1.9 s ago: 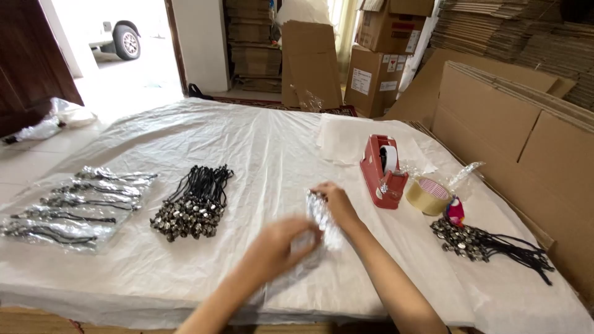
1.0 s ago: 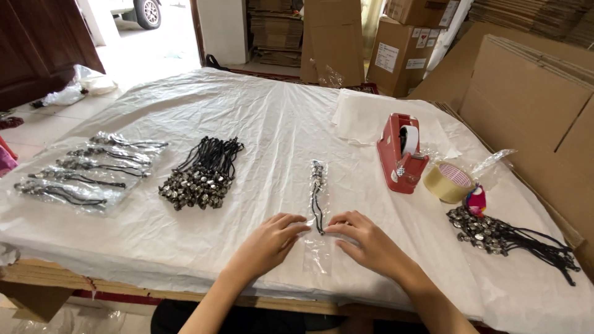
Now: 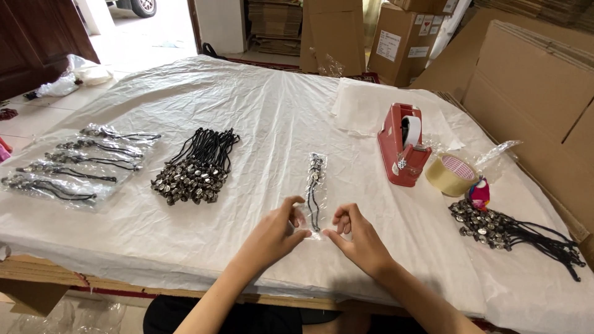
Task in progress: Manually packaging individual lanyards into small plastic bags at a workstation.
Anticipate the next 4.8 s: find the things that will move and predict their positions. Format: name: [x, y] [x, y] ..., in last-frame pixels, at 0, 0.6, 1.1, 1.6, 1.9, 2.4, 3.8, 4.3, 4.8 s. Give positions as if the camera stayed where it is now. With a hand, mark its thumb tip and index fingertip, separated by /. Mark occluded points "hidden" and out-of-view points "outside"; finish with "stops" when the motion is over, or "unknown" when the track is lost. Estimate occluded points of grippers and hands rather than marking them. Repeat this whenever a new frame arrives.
left hand: [308, 235]/[304, 203] [311, 234]/[319, 222] stops
right hand: [324, 233]/[336, 218] [324, 232]/[320, 216] [371, 189]/[370, 188] [420, 139]/[421, 147] [414, 145]/[419, 148] [419, 138]/[420, 144] [427, 139]/[417, 152] [420, 145]/[419, 144] [431, 146]/[411, 156]

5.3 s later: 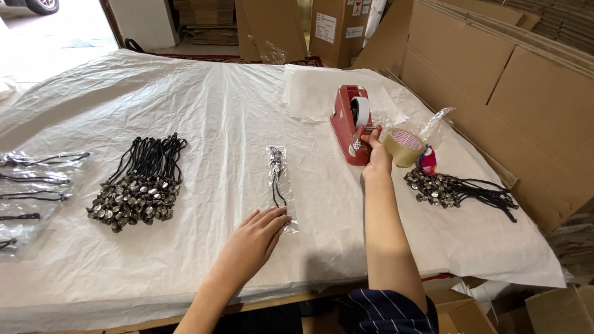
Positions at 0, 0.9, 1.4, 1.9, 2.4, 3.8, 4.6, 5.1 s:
beaded lanyard in clear plastic bag: [278, 186] [279, 188] [282, 188] [282, 189] [283, 192] [279, 200] stops
left hand: [285, 231]/[290, 218] [285, 229]/[287, 214] [275, 213]/[272, 214] [275, 217]/[272, 218] [281, 233]/[273, 201] [300, 266]/[298, 242] stops
right hand: [373, 128]/[364, 135] [331, 135]/[288, 168] [293, 185]/[273, 225] [273, 201]/[269, 177] [291, 186]/[288, 179] [284, 221]/[271, 183] [284, 202]/[281, 210] [285, 210]/[287, 221]

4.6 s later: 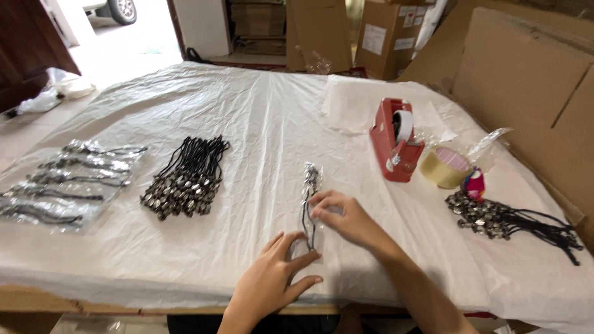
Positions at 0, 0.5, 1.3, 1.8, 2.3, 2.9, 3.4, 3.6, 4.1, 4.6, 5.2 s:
beaded lanyard in clear plastic bag: [311, 210] [306, 206] [309, 210] [308, 212] [309, 210] [308, 210] [305, 208] [305, 210] [301, 256] outside outside
left hand: [322, 280]/[320, 255] [320, 278]/[319, 255] [322, 281]/[319, 258] [322, 281]/[319, 257] [323, 282]/[321, 257] [322, 282]/[319, 257] [325, 283]/[321, 258] [324, 284]/[318, 258] [297, 322]/[301, 304] outside outside
right hand: [312, 211]/[308, 218] [312, 219]/[313, 230] [311, 225]/[315, 233] [312, 213]/[311, 200] [306, 226]/[312, 202] [312, 222]/[309, 196] [325, 192]/[326, 182] [336, 185]/[336, 177] [320, 199]/[318, 190] [305, 216]/[299, 213] outside/[231, 278]

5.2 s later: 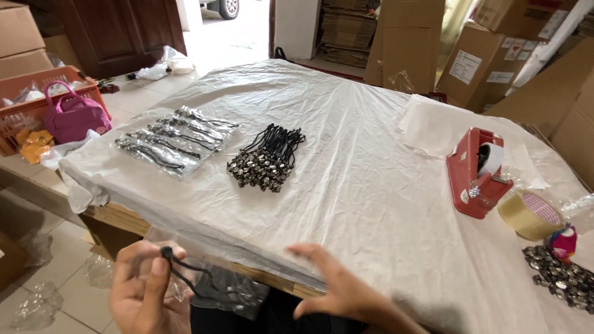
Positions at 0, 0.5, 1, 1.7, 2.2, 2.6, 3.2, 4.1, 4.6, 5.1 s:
beaded lanyard in clear plastic bag: [204, 278] [289, 260] [323, 244] [155, 127] [142, 159] [152, 151] stops
left hand: [163, 257]/[157, 254] [191, 289]/[198, 257] [324, 232]/[301, 188] [168, 131]/[151, 117] [164, 137]/[140, 125] [157, 139]/[133, 126] [164, 115]/[146, 110] [143, 125]/[143, 128] [178, 146]/[174, 146] [176, 144]/[168, 139]
right hand: [295, 313]/[289, 251] [347, 239]/[342, 225] [323, 186]/[315, 171] [363, 221]/[357, 220] stops

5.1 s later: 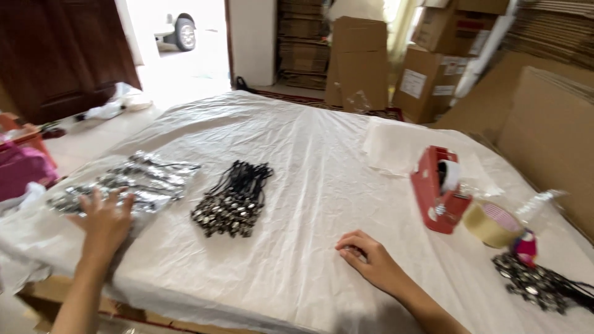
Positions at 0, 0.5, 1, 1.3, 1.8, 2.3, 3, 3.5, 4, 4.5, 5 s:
empty clear plastic bag: hidden hidden hidden hidden [477, 188] [467, 206] [346, 207] [351, 202] [360, 267] [360, 245] [340, 229]
left hand: [131, 195]/[123, 189] [221, 198]/[220, 187] [348, 215]/[344, 201] [345, 222]/[341, 207] [343, 220]/[340, 204] [347, 223]/[345, 205] [326, 181]/[325, 182] [315, 177]/[316, 178] [356, 214]/[362, 209] [360, 204]/[350, 200] [318, 181]/[312, 182]
right hand: [341, 252]/[336, 250] [492, 198]/[485, 188] [499, 234]/[498, 228] [495, 197]/[498, 196] [483, 187]/[480, 188] [442, 174]/[437, 163] [366, 228]/[370, 220] [385, 212]/[390, 205] [383, 216]/[385, 199] [351, 229]/[353, 224] [345, 237]/[347, 232]

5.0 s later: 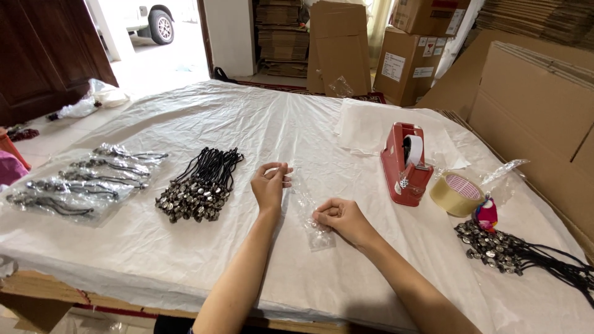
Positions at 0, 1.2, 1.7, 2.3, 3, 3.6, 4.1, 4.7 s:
black cord lanyard with metal beads: hidden hidden hidden [208, 165] [239, 157] [306, 177] [302, 206] [427, 157]
black cord lanyard with metal beads: hidden hidden hidden hidden hidden [281, 211] [283, 210] [274, 193]
left hand: [286, 164]/[281, 165] [317, 193]/[310, 174] [233, 183]/[217, 179] [218, 163]/[215, 161] [239, 144]/[239, 139] [305, 174]/[309, 145] [271, 185]/[277, 182] [264, 188]/[268, 179]
right hand: [314, 217]/[317, 212] [322, 263]/[320, 253] [339, 197]/[337, 195] [345, 189]/[342, 190] [340, 192]/[338, 185] [310, 222]/[311, 196] [314, 206]/[314, 199] [447, 164]/[441, 157]

